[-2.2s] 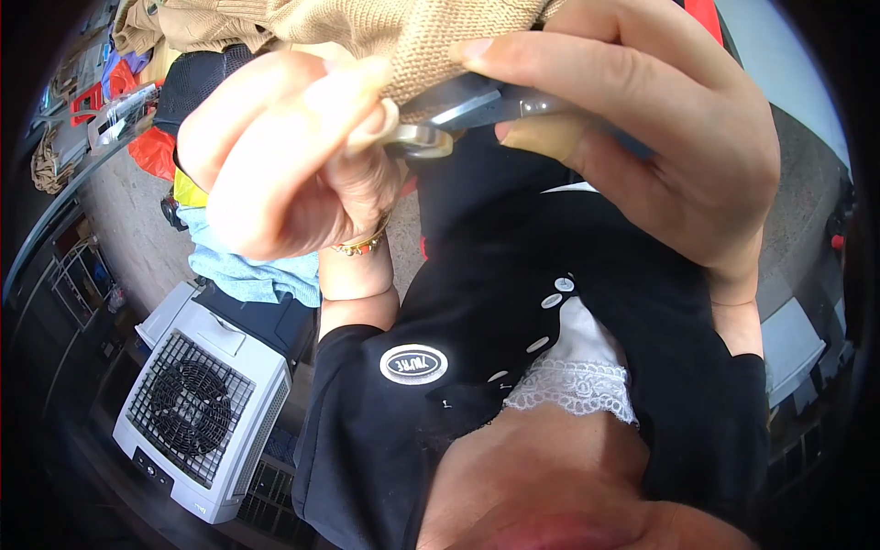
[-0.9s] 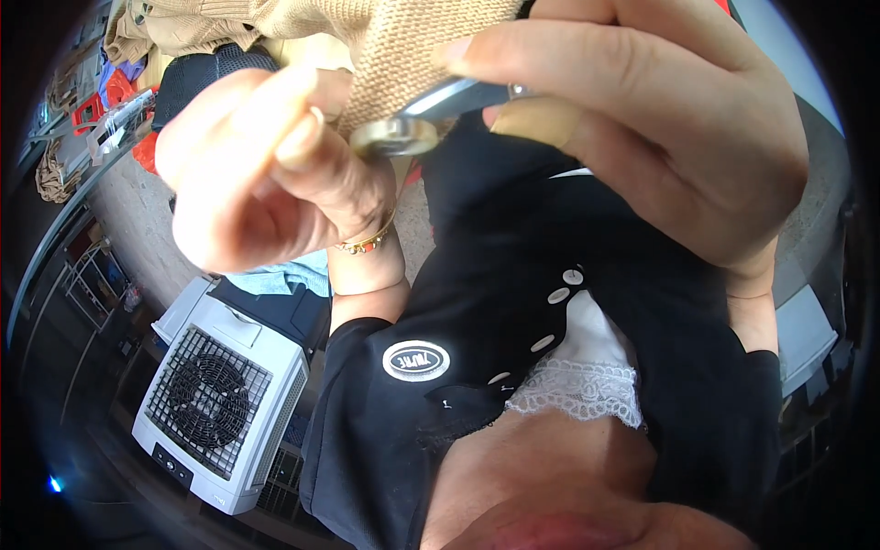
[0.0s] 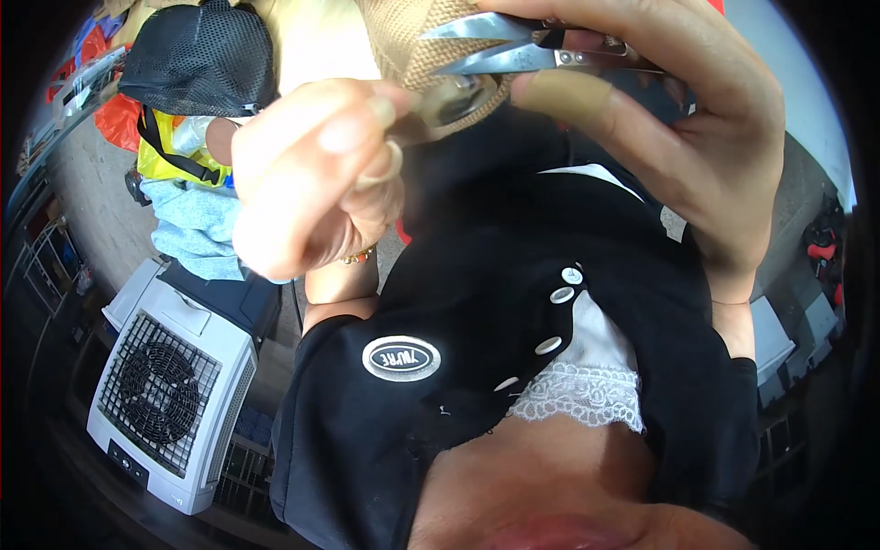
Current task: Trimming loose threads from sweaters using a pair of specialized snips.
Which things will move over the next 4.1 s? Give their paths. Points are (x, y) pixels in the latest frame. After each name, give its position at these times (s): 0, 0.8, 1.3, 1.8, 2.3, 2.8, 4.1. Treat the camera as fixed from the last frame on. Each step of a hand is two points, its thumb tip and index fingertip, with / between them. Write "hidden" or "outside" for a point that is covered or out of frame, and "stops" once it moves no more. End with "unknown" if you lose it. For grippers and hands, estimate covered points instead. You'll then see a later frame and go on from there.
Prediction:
metal thread snips: (550, 49) (589, 115) (591, 106) (592, 95) (606, 100) (604, 93) (566, 99)
tan knit buttoned cardigan: (419, 48) (470, 75) (481, 66) (489, 54) (476, 57) (482, 45) (488, 26)
left hand: (384, 180)/(317, 125) (523, 172)/(510, 161) (494, 147)/(500, 140) (499, 113)/(486, 89) (483, 130)/(488, 122) (502, 104)/(513, 98) (530, 87)/(538, 83)
right hand: (543, 96)/outside (609, 147)/(582, 79) (623, 100)/(609, 51) (590, 91)/(573, 38) (608, 136)/(581, 87) (642, 113)/(625, 96) (637, 102)/(646, 107)

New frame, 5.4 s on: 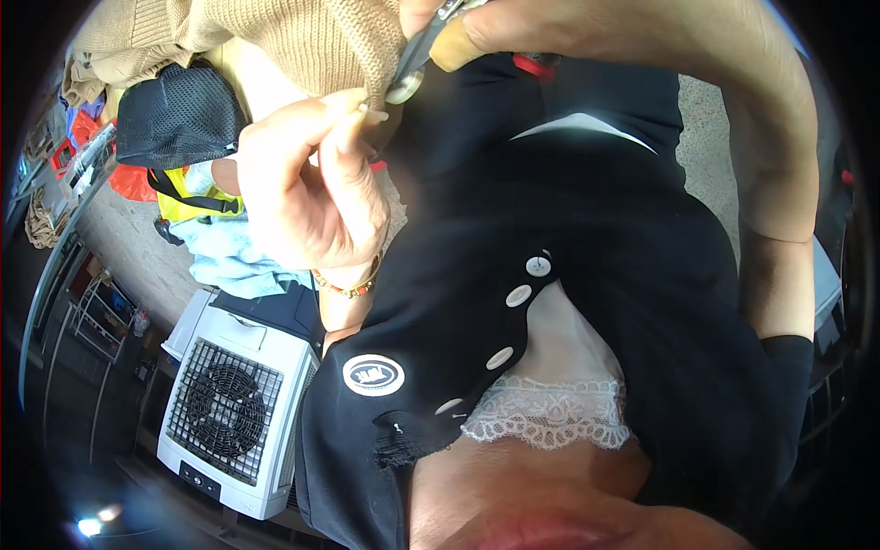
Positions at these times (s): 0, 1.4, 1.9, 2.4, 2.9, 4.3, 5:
metal thread snips: (437, 22) hidden outside outside outside outside outside
tan knit buttoned cardigan: (316, 39) outside outside outside outside outside outside
left hand: (340, 112)/(330, 100) (281, 45)/(254, 18) (294, 13)/outside (312, 11)/(279, 1) (294, 21)/(247, 5) outside outside/(189, 6)

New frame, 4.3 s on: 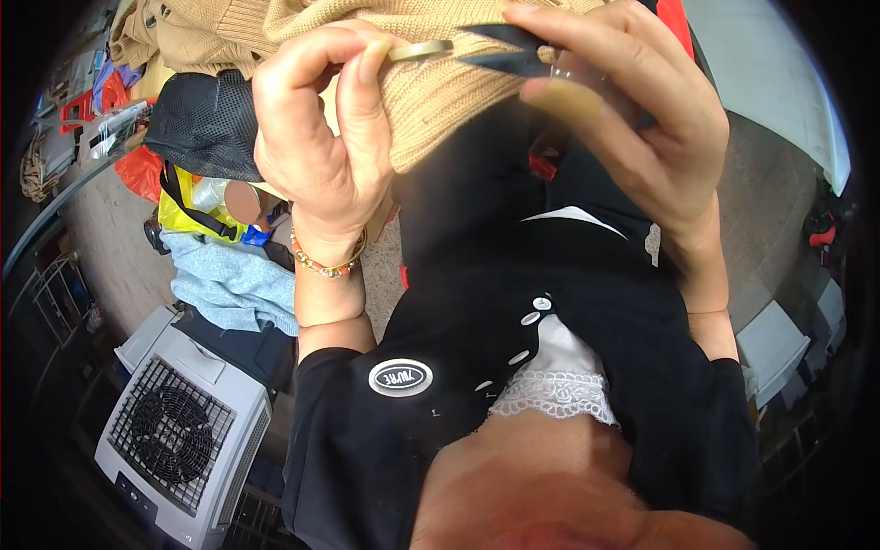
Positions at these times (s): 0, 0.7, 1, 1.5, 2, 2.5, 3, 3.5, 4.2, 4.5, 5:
metal thread snips: (539, 58) (502, 53) (501, 43) (499, 45) (504, 32) (500, 31) (632, 41) (567, 53) (594, 67) (456, 65) (499, 42)
tan knit buttoned cardigan: (419, 62) (413, 65) (416, 55) (419, 49) (405, 56) (413, 57) (443, 17) (436, 35) (435, 52) (412, 60) (429, 41)
left hand: (382, 42)/(349, 26) (382, 53)/(350, 38) (388, 55)/(354, 38) (369, 48)/(343, 31) (392, 37)/(368, 22) (378, 31)/(357, 15) (396, 95)/(365, 57) (340, 108)/(345, 80) (313, 125)/(307, 82) (356, 121)/(322, 76) (415, 97)/(361, 47)
right hand: (537, 97)/(532, 12) (519, 84)/(503, 15) (524, 75)/(501, 2) (509, 70)/(488, 17) (540, 54)/outside (542, 37)/outside (596, 48)/outside (576, 58)/(528, 3) (562, 127)/(534, 14) (486, 103)/(421, 39) (542, 69)/(469, 4)

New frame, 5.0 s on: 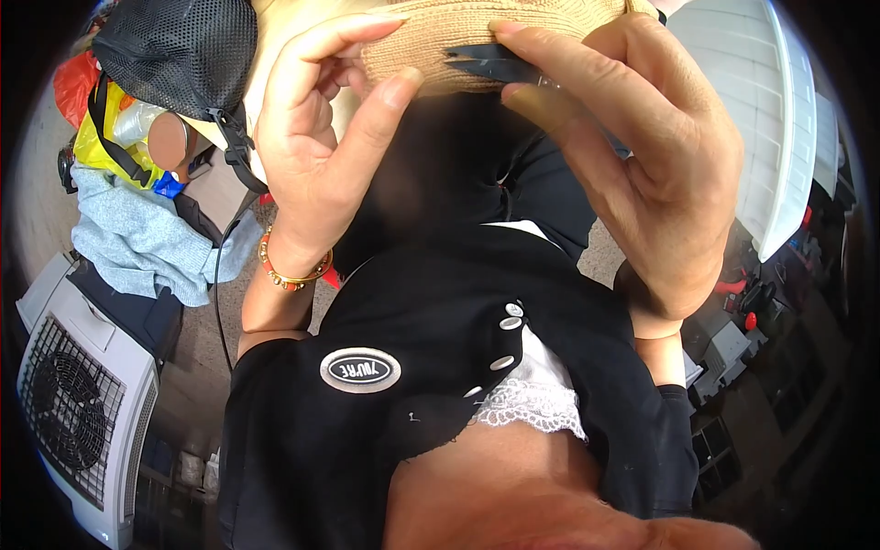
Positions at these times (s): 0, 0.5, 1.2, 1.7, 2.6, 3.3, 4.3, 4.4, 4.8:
metal thread snips: (520, 69) (484, 67) (632, 59) (587, 75) (553, 92) hidden (659, 112) (581, 116) (621, 143)
tan knit buttoned cardigan: (447, 39) (424, 43) (444, 49) (462, 34) (446, 27) (476, 14) (498, 21) (464, 33) (459, 51)
left hand: (412, 82)/(384, 20) (390, 85)/(364, 31) (319, 77)/(293, 29) (358, 23)/outside (445, 95)/(457, 74) (421, 86)/(438, 56) (204, 91)/(208, 46) (216, 84)/(230, 47) (342, 77)/(346, 44)
right hand: (539, 100)/(517, 34) (514, 110)/(491, 30) (585, 73)/(619, 14) (570, 91)/(585, 34) (554, 113)/(574, 68) (574, 0)/(597, 6) (596, 63)/(580, 59) (534, 90)/(529, 83) (563, 111)/(581, 69)

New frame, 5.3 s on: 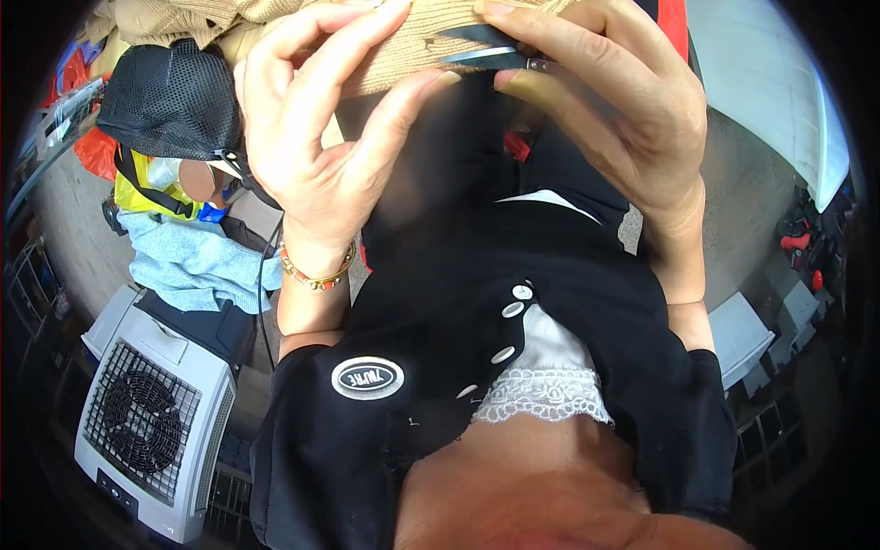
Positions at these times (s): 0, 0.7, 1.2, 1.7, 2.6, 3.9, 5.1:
metal thread snips: (517, 55) (499, 53) (616, 24) (563, 153) (521, 98) hidden (518, 96)
tan knit buttoned cardigan: (413, 39) (412, 39) (450, 23) (436, 52) (432, 68) (483, 27) (423, 67)
left hand: (417, 72)/(389, 6) (419, 80)/(381, 12) (392, 78)/(378, 24) (231, 122)/(200, 110) (402, 89)/(407, 42) (309, 98)/(307, 78) (422, 105)/(415, 35)
right hand: (519, 95)/(507, 8) (507, 86)/(492, 14) (580, 49)/outside (550, 108)/(541, 65) (516, 124)/(515, 58) (625, 7)/outside (524, 133)/(519, 65)

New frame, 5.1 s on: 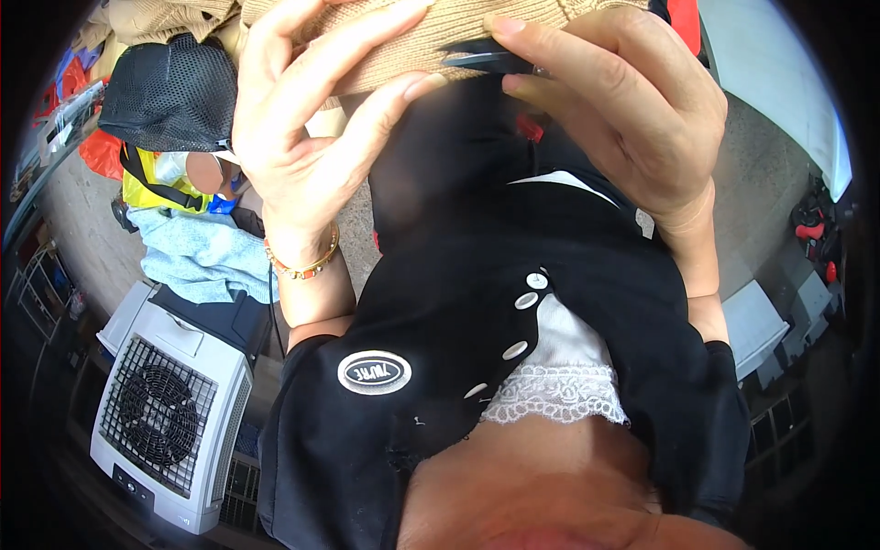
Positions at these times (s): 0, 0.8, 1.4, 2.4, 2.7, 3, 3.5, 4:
metal thread snips: (514, 60) (656, 31) (664, 25) hidden hidden hidden hidden (726, 10)
tan knit buttoned cardigan: (413, 39) outside outside outside hidden hidden hidden hidden
left hand: (417, 78)/(399, 5) (427, 83)/(410, 4) (502, 20)/outside (501, 167)/(661, 160) unknown
right hand: (525, 101)/(512, 27) (614, 49)/outside (645, 39)/outside unknown

